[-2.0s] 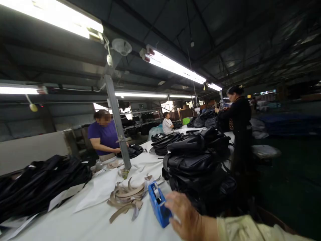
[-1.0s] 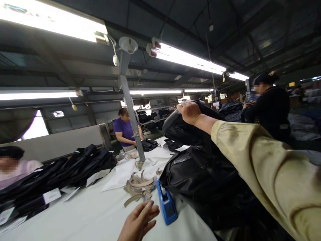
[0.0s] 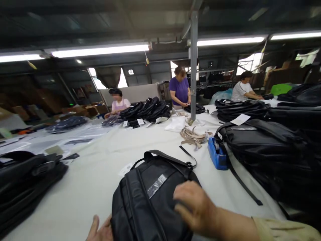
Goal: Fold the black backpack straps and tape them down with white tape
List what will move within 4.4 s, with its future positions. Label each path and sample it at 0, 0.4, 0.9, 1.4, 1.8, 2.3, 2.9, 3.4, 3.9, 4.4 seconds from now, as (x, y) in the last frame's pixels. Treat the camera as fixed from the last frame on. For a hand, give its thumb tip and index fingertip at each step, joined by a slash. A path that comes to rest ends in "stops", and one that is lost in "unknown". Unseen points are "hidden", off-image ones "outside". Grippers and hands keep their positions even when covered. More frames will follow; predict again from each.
black backpack: (153, 201) (161, 197) (168, 195) (166, 182) (161, 174) (159, 172) (164, 183) (164, 200) (170, 179) (171, 178)
left hand: (108, 209)/(120, 205) (136, 192)/(134, 191) (142, 173)/(141, 177) (156, 160)/(154, 166) (153, 162)/(153, 160) (156, 163)/(155, 164) (155, 161)/(148, 164) outside (162, 227)/(170, 206) (150, 219)/(157, 196)
right hand: (181, 193)/(180, 183) (195, 193)/(196, 185) (241, 190)/(237, 185) (180, 155)/(182, 157) (171, 156)/(170, 154) (168, 160)/(167, 158) (165, 173)/(164, 161) (168, 178)/(166, 172) (198, 211)/(182, 198) (194, 191)/(185, 190)

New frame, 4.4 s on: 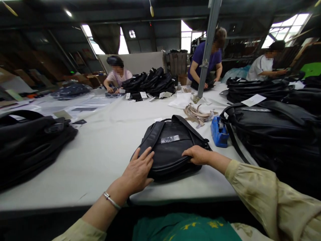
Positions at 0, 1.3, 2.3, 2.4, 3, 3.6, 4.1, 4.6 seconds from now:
black backpack: (171, 147) (165, 147) (168, 159) (174, 163) (176, 162) (176, 164) (175, 168) (172, 169)
left hand: (150, 177)/(157, 161) (150, 178)/(165, 168) unknown
right hand: (190, 161)/(183, 159) (170, 177)/(168, 161) (200, 153)/(200, 154) (197, 135)/(197, 138) (190, 144)/(189, 149) (184, 136)/(184, 140) (185, 132)/(184, 137) (184, 137)/(183, 134)

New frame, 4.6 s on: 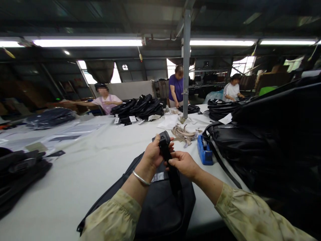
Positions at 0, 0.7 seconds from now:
right hand: (166, 161)/(167, 157) (167, 184)/(166, 176)

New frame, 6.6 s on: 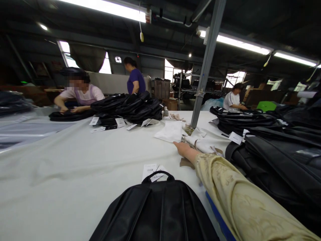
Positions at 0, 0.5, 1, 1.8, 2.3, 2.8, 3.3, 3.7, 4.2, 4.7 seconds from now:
black backpack: (156, 218) (156, 218) outside outside outside outside outside outside outside outside
white and tan paper strip: hidden (177, 144) outside outside outside outside outside outside outside outside
right hand: (178, 148)/(174, 144) (186, 133)/(185, 133) outside outside outside outside outside outside outside outside

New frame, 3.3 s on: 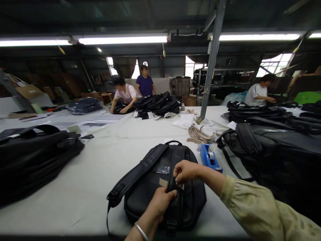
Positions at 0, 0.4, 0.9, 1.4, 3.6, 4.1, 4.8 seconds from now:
black backpack: (163, 185) (166, 188) (168, 189) (168, 190) (163, 181) (162, 185) (165, 186)
left hand: (178, 192)/(178, 193) (172, 181)/(176, 191) (172, 185)/(174, 192) (171, 185)/(173, 188) (171, 186)/(171, 189) (174, 186)/(175, 190) (174, 187)/(177, 191)
right hand: (178, 184)/(176, 181) (168, 178)/(167, 182) (168, 185)/(166, 182) (164, 185)/(157, 185) (222, 173)/(220, 175) (219, 182)/(219, 185) (176, 190)/(181, 191)

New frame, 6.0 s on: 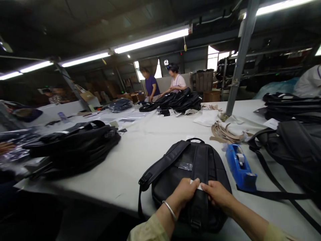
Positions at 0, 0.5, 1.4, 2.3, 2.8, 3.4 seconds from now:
black backpack: (188, 181) (188, 179) (184, 174) (179, 174) (180, 178) (179, 175)
white and tan paper strip: (198, 185) (193, 157) stops
left hand: (201, 178)/(199, 190) (156, 174)/(154, 179) (179, 149)/(177, 146) (168, 142)/(168, 143) (165, 137)/(166, 136) (157, 128)/(162, 128)
right hand: (200, 182)/(206, 192) (217, 206)/(221, 210) (184, 174)/(185, 177) (176, 157)/(176, 157) (169, 159)/(170, 149) (178, 182)/(181, 178)

